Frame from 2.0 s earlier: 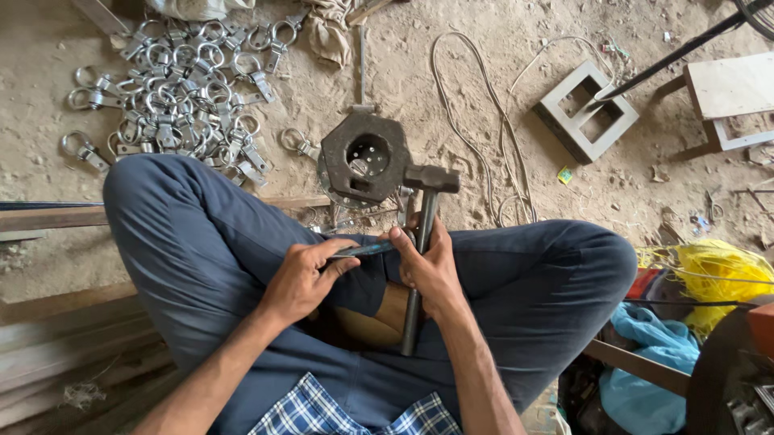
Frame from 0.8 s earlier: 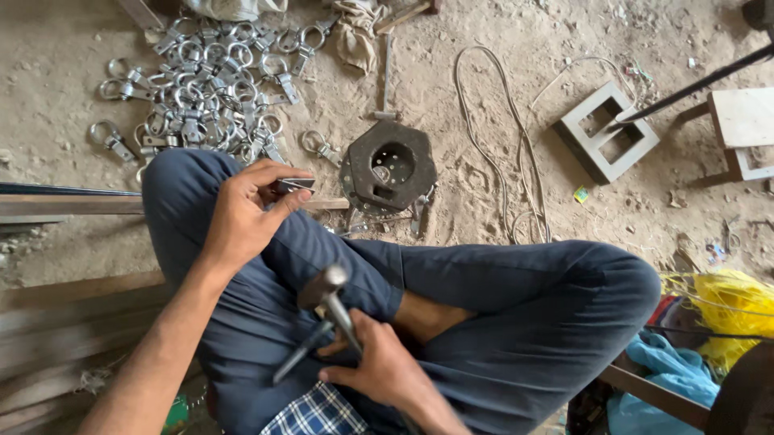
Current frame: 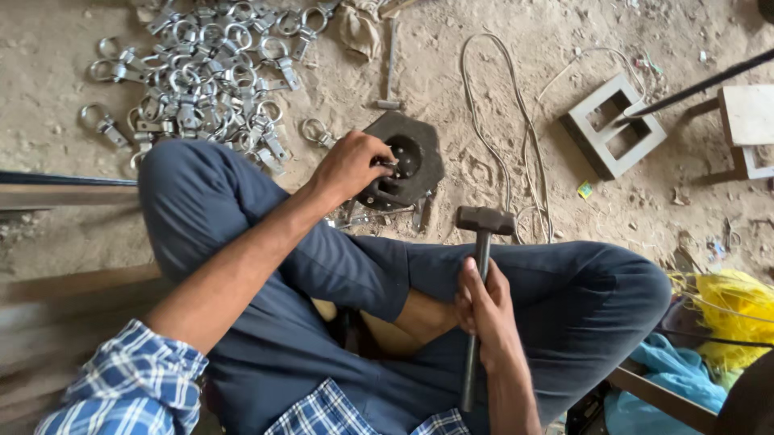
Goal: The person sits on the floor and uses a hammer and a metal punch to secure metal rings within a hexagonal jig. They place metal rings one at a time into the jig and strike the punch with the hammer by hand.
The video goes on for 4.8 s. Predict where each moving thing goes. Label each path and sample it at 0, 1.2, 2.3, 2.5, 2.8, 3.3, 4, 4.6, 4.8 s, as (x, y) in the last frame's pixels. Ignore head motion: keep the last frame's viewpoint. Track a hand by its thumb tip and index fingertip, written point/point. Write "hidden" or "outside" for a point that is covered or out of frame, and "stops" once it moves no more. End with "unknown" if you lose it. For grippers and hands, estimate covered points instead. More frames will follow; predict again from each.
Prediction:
metal-handled hammer: (481, 266) (432, 179) (424, 210) (424, 209) (427, 220) stops
left hand: (389, 173)/(394, 162) (380, 205)/(391, 178) (239, 76)/(279, 68) (239, 77)/(278, 69) (235, 78)/(279, 70) (238, 82)/(279, 79) (235, 78)/(274, 71) (216, 76)/(255, 67) (217, 75)/(256, 69)
right hand: (467, 259)/(468, 278) (424, 197)/(435, 199) (421, 220)/(436, 189) (419, 221)/(431, 186) (357, 230)/(356, 201) (294, 194)/(261, 178) (309, 219)/(253, 226) (322, 213)/(260, 208) (317, 210)/(257, 199)

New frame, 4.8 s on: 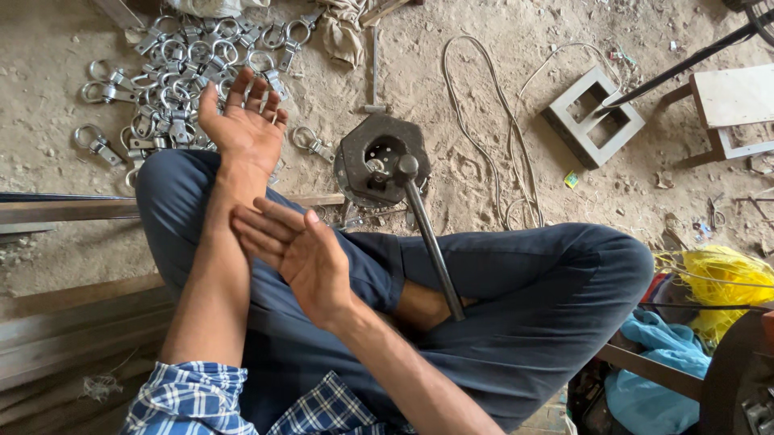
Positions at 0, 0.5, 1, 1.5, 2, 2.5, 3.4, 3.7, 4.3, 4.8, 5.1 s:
metal-handled hammer: (422, 217) (418, 201) (426, 188) (421, 181) (423, 186) (408, 197) (468, 177) (437, 113) (434, 113) (422, 127) (416, 142)
small folded metal bracket: (377, 175) (379, 177) (384, 184) (385, 184) (382, 182) (379, 181) (403, 131) (400, 134) (396, 132) (390, 136) (387, 138)
left hand: (209, 83)/(247, 76) (382, 192)/(388, 163) (375, 208)/(385, 175) (376, 211)/(384, 177) (375, 210)/(384, 173) (374, 210)/(382, 172) (398, 161)/(399, 120) (389, 155)/(401, 121) (389, 156)/(399, 125) stops
right hand: (312, 210)/(253, 202) (423, 200)/(455, 173) (428, 203)/(429, 167) (416, 197)/(414, 160) (428, 206)/(426, 174) (410, 212)/(409, 178) (467, 194)/(476, 163) (444, 112)/(437, 93) (436, 127)/(429, 104) (419, 134)/(414, 106) (416, 156)/(413, 125)

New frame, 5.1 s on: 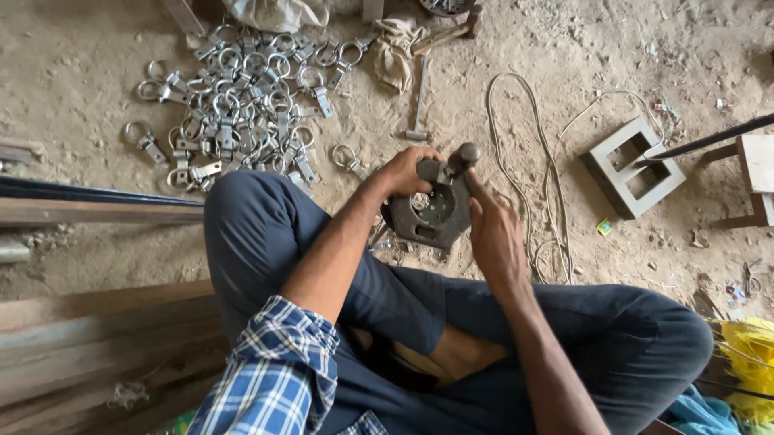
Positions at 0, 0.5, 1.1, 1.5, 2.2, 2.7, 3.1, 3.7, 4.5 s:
metal-handled hammer: (472, 184) (464, 194) (488, 185) (484, 183) (474, 179) (489, 180) (517, 171) (519, 173) (502, 178)
small folded metal bracket: (435, 172) (432, 173) (432, 169) (436, 169) (434, 169) (426, 156) (430, 141) (435, 150) (434, 174)
left hand: (428, 188)/(442, 162) (431, 191)/(445, 158) (430, 191)/(443, 162) (427, 187)/(444, 161) (430, 188)/(440, 161) (446, 165)/(438, 147) (448, 157)/(434, 135) (427, 164)/(448, 136) (434, 197)/(444, 161)
right hand: (472, 199)/(472, 168) (465, 209)/(465, 179) (486, 195)/(478, 169) (488, 189)/(480, 164) (477, 200)/(468, 172) (488, 190)/(489, 160) (511, 180)/(519, 151) (513, 181)/(523, 152) (501, 188)/(503, 159)

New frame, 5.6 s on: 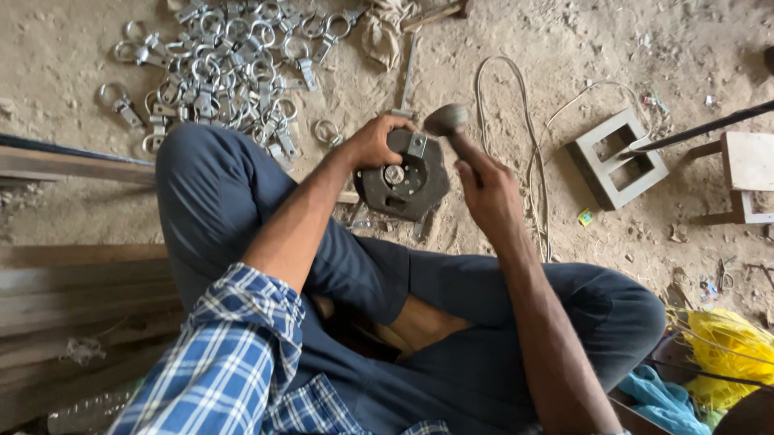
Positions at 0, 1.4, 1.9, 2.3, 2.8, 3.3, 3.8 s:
metal-handled hammer: (464, 151) (437, 181) (438, 185) (433, 190) (433, 193) (443, 195) (442, 200)
small folded metal bracket: (411, 144) (382, 94) (379, 92) (400, 97) (409, 108) (415, 168) (441, 7)
left hand: (401, 165)/(412, 138) (377, 103)/(391, 81) (383, 96)/(389, 86) (400, 102)/(405, 94) (408, 113)/(412, 101) (417, 173)/(419, 161) (438, 4)/(424, 16)
right hand: (459, 166)/(454, 142) (435, 186)/(420, 162) (425, 194)/(430, 146) (425, 194)/(440, 142) (426, 199)/(426, 163) (448, 176)/(454, 143) (446, 168)/(451, 151)

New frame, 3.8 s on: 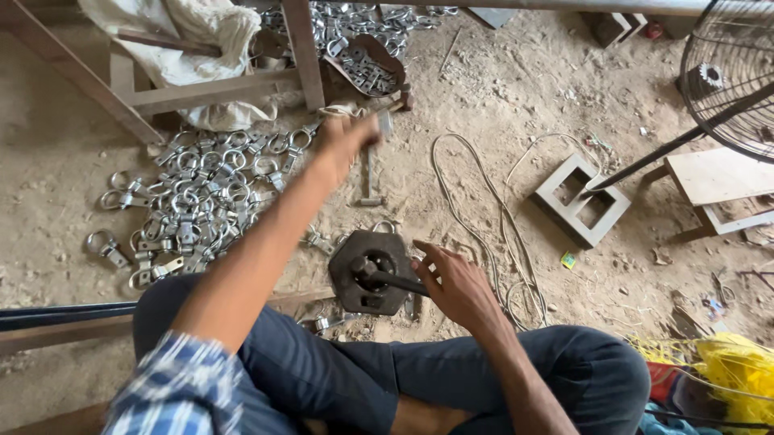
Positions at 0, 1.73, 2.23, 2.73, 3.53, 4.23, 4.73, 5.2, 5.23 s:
small folded metal bracket: hidden outside outside outside (419, 286) (405, 303) (396, 297) stops
right hand: (415, 263)/(417, 243) outside outside outside (423, 299)/(419, 280) (403, 307)/(399, 296) (401, 310)/(396, 299) stops

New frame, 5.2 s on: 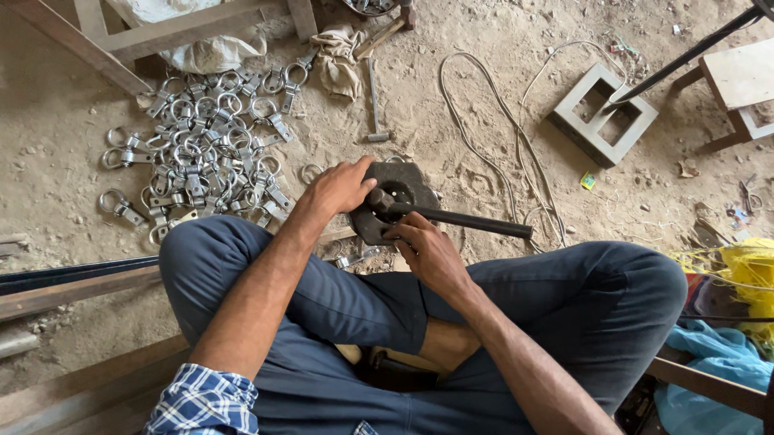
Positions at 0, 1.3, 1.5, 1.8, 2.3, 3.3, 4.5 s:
dark metal punch: (398, 366) hidden hidden (397, 356) (427, 217) (419, 214) (418, 214)
left hand: (374, 182)/(367, 158) (371, 173)/(369, 147) (367, 174)/(368, 148) (387, 195)/(380, 138) (394, 229)/(407, 155) stops
right hand: (395, 244)/(388, 236) (388, 367)/(389, 367) (382, 362)/(383, 363) (410, 360)/(394, 342) (448, 215)/(432, 189) (436, 208)/(424, 189) (436, 209)/(422, 190)

